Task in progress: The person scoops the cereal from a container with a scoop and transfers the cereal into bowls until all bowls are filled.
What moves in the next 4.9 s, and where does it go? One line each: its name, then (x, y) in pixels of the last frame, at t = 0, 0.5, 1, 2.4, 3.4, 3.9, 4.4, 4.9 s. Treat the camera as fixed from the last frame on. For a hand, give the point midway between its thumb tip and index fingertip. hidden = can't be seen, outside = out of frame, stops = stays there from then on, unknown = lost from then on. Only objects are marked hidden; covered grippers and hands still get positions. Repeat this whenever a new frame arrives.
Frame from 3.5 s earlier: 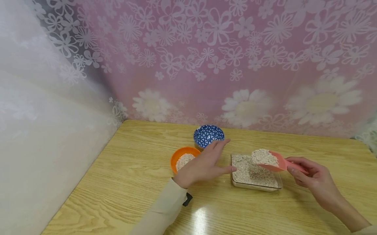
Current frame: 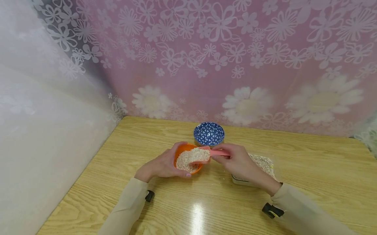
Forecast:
pink plastic scoop: (205, 155) (195, 157) (198, 155) (210, 148) (249, 151) (256, 157) (267, 164) (277, 164)
left hand: (193, 158) (193, 158) (193, 157) (193, 157) (214, 157) (234, 162) (246, 165) (248, 164)
right hand: (215, 155) (204, 156) (207, 153) (219, 149) (262, 155) (268, 159) (279, 163) (286, 164)

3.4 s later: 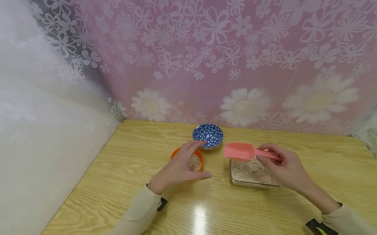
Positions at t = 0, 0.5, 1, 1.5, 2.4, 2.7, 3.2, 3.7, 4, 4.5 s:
pink plastic scoop: (246, 152) (254, 157) (265, 165) (275, 164) (269, 167) (265, 167) (262, 168) (265, 168) (269, 162) (274, 155)
left hand: (212, 158) (232, 163) (244, 165) (246, 165) unknown
right hand: (259, 155) (266, 159) (277, 163) (284, 164) (276, 164) (273, 167) (269, 169) (276, 167) (282, 162) (288, 157)

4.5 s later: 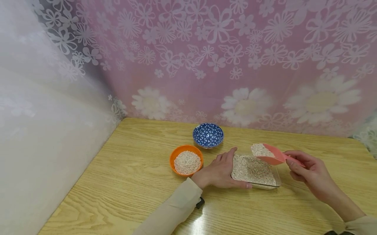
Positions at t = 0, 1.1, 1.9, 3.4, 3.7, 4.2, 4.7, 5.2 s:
pink plastic scoop: (275, 155) (263, 150) (240, 148) (195, 151) (197, 150) (199, 151) (198, 152) (205, 148)
right hand: (289, 158) (276, 153) (253, 150) (205, 149) (205, 147) (207, 149) (205, 150) (213, 148)

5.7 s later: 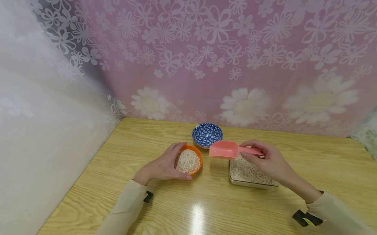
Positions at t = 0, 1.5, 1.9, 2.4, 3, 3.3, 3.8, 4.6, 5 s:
pink plastic scoop: (230, 150) (262, 170) (262, 170) (261, 169) (254, 167) (257, 168) stops
orange bowl: (188, 161) (176, 150) (167, 146) (166, 146) stops
left hand: (193, 159) (182, 149) (174, 144) (172, 143) (200, 134) (212, 133) (216, 132) (216, 133) (216, 138)
right hand: (244, 151) (276, 169) (276, 169) (277, 167) (268, 167) (270, 169) stops

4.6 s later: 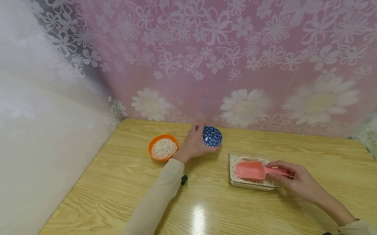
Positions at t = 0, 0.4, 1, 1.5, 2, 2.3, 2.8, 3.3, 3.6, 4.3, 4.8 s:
pink plastic scoop: (257, 170) (257, 171) (258, 171) (260, 169) (262, 163) (256, 162) (262, 166) (275, 162) (282, 161) (292, 162) (284, 168)
blue patterned bowl: (207, 137) (207, 141) (203, 157) (201, 161) stops
glass container of cereal: (253, 173) (253, 173) (253, 173) (253, 173) (253, 173) (253, 173) (253, 173) (258, 173) (263, 173) stops
left hand: (216, 134) (216, 139) (212, 156) (210, 161) (212, 161) (215, 160) (243, 166) (250, 167) (256, 167) stops
right hand: (271, 171) (271, 172) (271, 172) (273, 169) (275, 164) (269, 163) (274, 164) (288, 161) (293, 160) (297, 159) (289, 165)

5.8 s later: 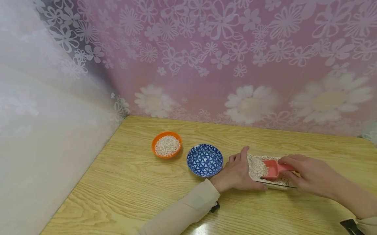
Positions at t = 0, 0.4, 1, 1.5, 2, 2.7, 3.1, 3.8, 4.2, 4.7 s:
pink plastic scoop: (275, 169) (272, 169) (283, 165) (291, 157) (286, 155) (264, 152) (250, 152) (231, 152) (227, 153) (227, 153)
blue patterned bowl: (205, 161) (205, 161) (205, 161) (205, 161) (206, 160) (207, 160) (211, 160) stops
left hand: (262, 165) (261, 165) (260, 165) (242, 155) (212, 158) (210, 159) (214, 159) stops
right hand: (282, 169) (278, 170) (294, 167) (302, 163) (297, 160) (277, 157) (262, 156) (241, 153) (235, 154) (238, 152)

